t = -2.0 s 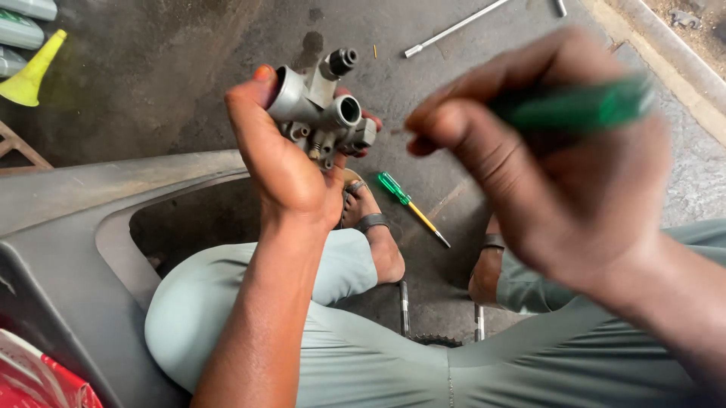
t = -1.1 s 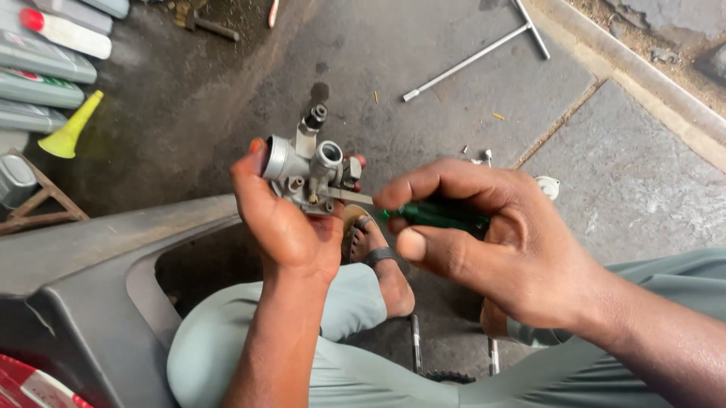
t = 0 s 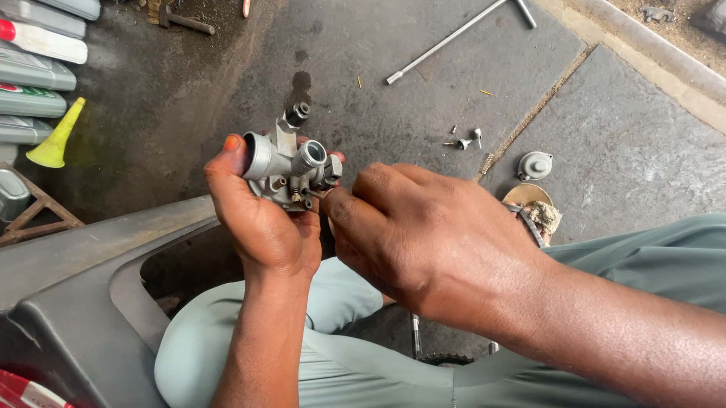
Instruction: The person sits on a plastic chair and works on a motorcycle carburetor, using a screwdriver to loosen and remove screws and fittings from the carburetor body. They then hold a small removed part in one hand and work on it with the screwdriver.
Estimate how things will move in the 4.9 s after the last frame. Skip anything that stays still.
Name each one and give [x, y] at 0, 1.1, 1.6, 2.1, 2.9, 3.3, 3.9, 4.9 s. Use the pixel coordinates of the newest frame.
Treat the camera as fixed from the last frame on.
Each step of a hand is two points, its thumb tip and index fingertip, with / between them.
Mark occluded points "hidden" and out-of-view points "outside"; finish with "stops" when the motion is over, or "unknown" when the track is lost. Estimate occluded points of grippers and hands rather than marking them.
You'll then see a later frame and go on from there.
silver metal carburetor body: [290, 165] [247, 161] [275, 165] [279, 165] [265, 164] [264, 158] [244, 161] [230, 173]
screwdriver with dark green handle and bare steel shaft: [321, 196] [399, 196] [339, 216] [310, 210] [316, 204] [319, 201] [352, 210] [315, 229]
left hand: [222, 145]/[284, 141] [166, 141]/[224, 130] [206, 140]/[261, 135] [214, 141]/[262, 137] [197, 140]/[243, 139] [195, 141]/[248, 134] [169, 158]/[220, 131] [145, 184]/[207, 148]
right hand: [347, 251]/[330, 198] [397, 210]/[389, 190] [361, 245]/[353, 210] [349, 251]/[339, 224] [337, 251]/[348, 220] [340, 245]/[339, 203] [337, 216]/[332, 206] [332, 226]/[310, 228]

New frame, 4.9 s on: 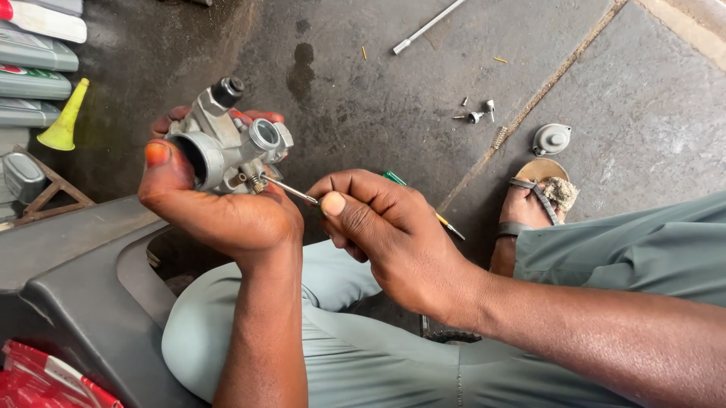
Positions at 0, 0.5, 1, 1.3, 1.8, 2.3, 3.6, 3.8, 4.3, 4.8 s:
silver metal carburetor body: [229, 145] [226, 137] [238, 139] [226, 139] [208, 140] [216, 140] [205, 148] [209, 149] [216, 148] [228, 154]
screwdriver with dark green handle and bare steel shaft: [315, 202] [324, 193] [310, 178] [328, 186] [332, 190] [334, 188] [332, 188] [331, 191] [338, 185] [335, 177]
left hand: [144, 152]/[206, 120] [129, 131]/[189, 107] [150, 110]/[209, 103] [143, 121]/[209, 108] [126, 129]/[176, 108] [124, 142]/[177, 110] [114, 150]/[170, 125] [117, 155]/[182, 124] [125, 154]/[189, 124] [133, 143]/[191, 121]
right hand: [332, 198]/[310, 202] [339, 185]/[331, 189] [342, 205]/[325, 167] [320, 197]/[314, 169] [319, 195]/[314, 181] [318, 192]/[310, 176] [327, 190]/[317, 182] [318, 197]/[310, 181] [321, 187]/[314, 183] [336, 187]/[324, 175]

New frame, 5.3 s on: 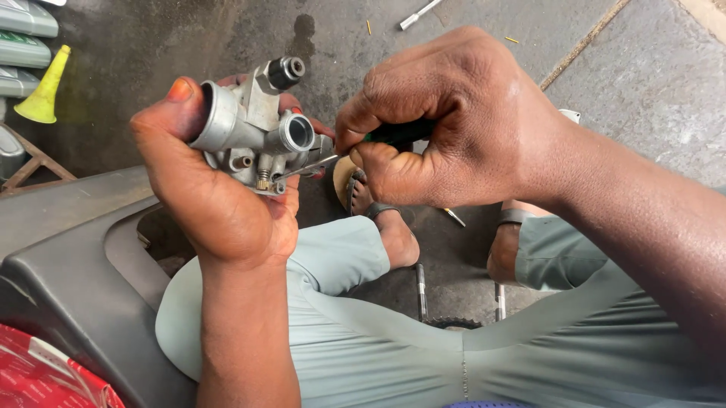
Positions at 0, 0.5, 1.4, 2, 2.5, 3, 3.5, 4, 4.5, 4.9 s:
silver metal carburetor body: [260, 131] [263, 127] [297, 129] [296, 127] [285, 135] [358, 181] [352, 172] [352, 175] [352, 184] [353, 186]
screwdriver with dark green handle and bare steel shaft: [365, 141] [379, 163] [380, 169] [384, 144] [435, 88] [449, 58] [427, 82] [408, 102] [400, 124] [419, 109]
left hand: [170, 97]/[237, 95] [169, 100]/[240, 89] [214, 101]/[285, 78] [219, 103]/[284, 89] [222, 115]/[253, 109] [326, 146]/[351, 162] [344, 135]/[351, 127] [343, 139]/[350, 133] [342, 143]/[355, 141] [341, 144]/[355, 144]
right hand: [371, 158]/[355, 144] [384, 179]/[371, 176] [337, 184]/[325, 146] [357, 157]/[360, 144] [405, 121]/[406, 117] [380, 87]/[376, 62] [369, 110]/[374, 69] [357, 131]/[349, 78] [352, 148]/[344, 131] [378, 134]/[372, 133]

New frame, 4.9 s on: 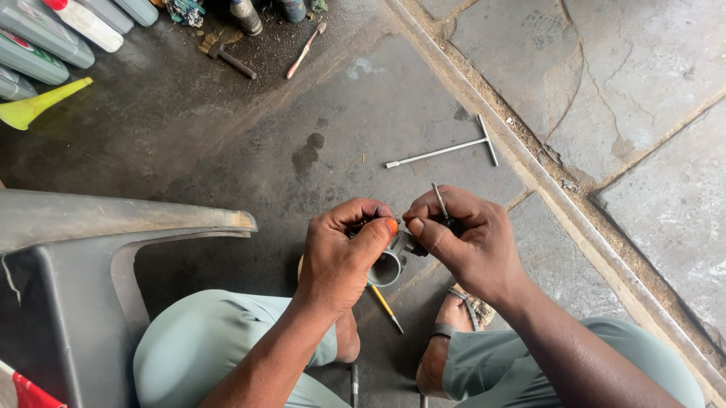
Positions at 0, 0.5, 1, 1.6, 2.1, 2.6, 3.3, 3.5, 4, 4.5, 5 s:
silver metal carburetor body: [387, 255] [391, 261] [388, 260] [388, 261] [389, 262] [366, 213] [409, 211] [409, 220] [389, 225] hidden hidden
screwdriver with dark green handle and bare steel shaft: [449, 222] [442, 221] [443, 227] [435, 221] [443, 225] [469, 179] [404, 261] [397, 292] [494, 176] [427, 200] [471, 190]
left hand: [391, 225]/[397, 228] [397, 232]/[404, 231] [389, 229]/[397, 230] [386, 228]/[396, 231] [392, 227]/[400, 233] [347, 182]/[363, 182] [364, 206]/[402, 231] [363, 200]/[396, 228] [406, 231]/[377, 217] [387, 153]/[450, 159] [337, 139]/[436, 114]
right hand: [418, 227]/[411, 225] [415, 230]/[411, 230] [410, 238]/[406, 222] [405, 239]/[404, 224] [408, 237]/[406, 226] [438, 180]/[438, 182] [379, 290]/[378, 286] [375, 286]/[378, 283] [459, 172]/[462, 172] [410, 209]/[403, 210] [445, 191]/[441, 184]

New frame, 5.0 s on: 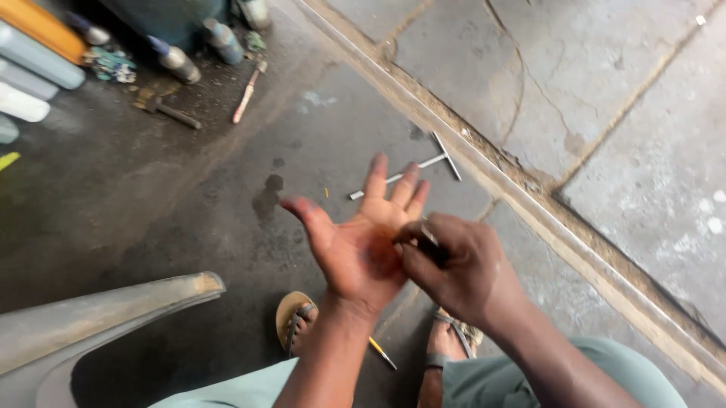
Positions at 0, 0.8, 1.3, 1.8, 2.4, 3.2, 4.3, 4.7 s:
screwdriver with dark green handle and bare steel shaft: [434, 243] [492, 215] [416, 261] [415, 256] [424, 211] [422, 321] [481, 265] [540, 376]
tiny black rubber O-ring: hidden [376, 234] [346, 210] [348, 208] [353, 207] hidden [341, 342] [350, 361]
tiny silver metal washer: hidden hidden hidden hidden hidden hidden [351, 345] [360, 364]
left hand: [283, 207]/[387, 156] [268, 203]/[384, 147] [251, 195]/[348, 135] [258, 194]/[349, 136] [261, 189]/[354, 131] [255, 297]/[386, 225] [211, 306]/[352, 216] [212, 320]/[358, 226]
right hand: [408, 247]/[403, 238] [442, 230]/[431, 217] [411, 267]/[416, 263] [401, 265]/[408, 266] [413, 207]/[420, 214] [391, 331]/[389, 313] [487, 259]/[495, 200] [541, 389]/[518, 337]

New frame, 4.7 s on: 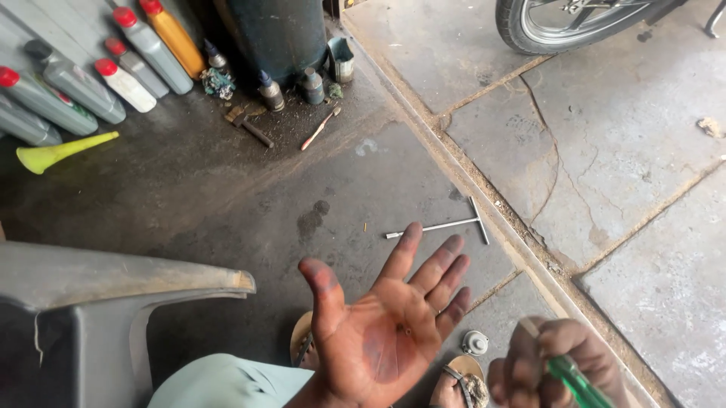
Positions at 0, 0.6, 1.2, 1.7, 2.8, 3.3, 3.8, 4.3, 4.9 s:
screwdriver with dark green handle and bare steel shaft: [564, 369] [542, 355] [502, 363] [507, 365] [497, 373] [497, 370] stops
tiny black rubber O-ring: [400, 329] [412, 351] [418, 347] [416, 345] [415, 340] [423, 333] [423, 330] [423, 328] [421, 321]
tiny silver metal washer: [408, 333] [421, 357] [428, 353] [424, 350] hidden hidden hidden hidden hidden
left hand: [300, 265]/[424, 225] [306, 285]/[439, 247] [315, 276]/[446, 252] [316, 274]/[446, 249] [325, 268]/[448, 244] stops
right hand: [564, 381]/[549, 334] [515, 364]/[509, 347] [461, 356]/[471, 348] [460, 355]/[477, 352] [455, 363]/[465, 351] [450, 356]/[461, 348] [456, 356]/[467, 347] [452, 355]/[465, 345] [462, 351]/[470, 344]

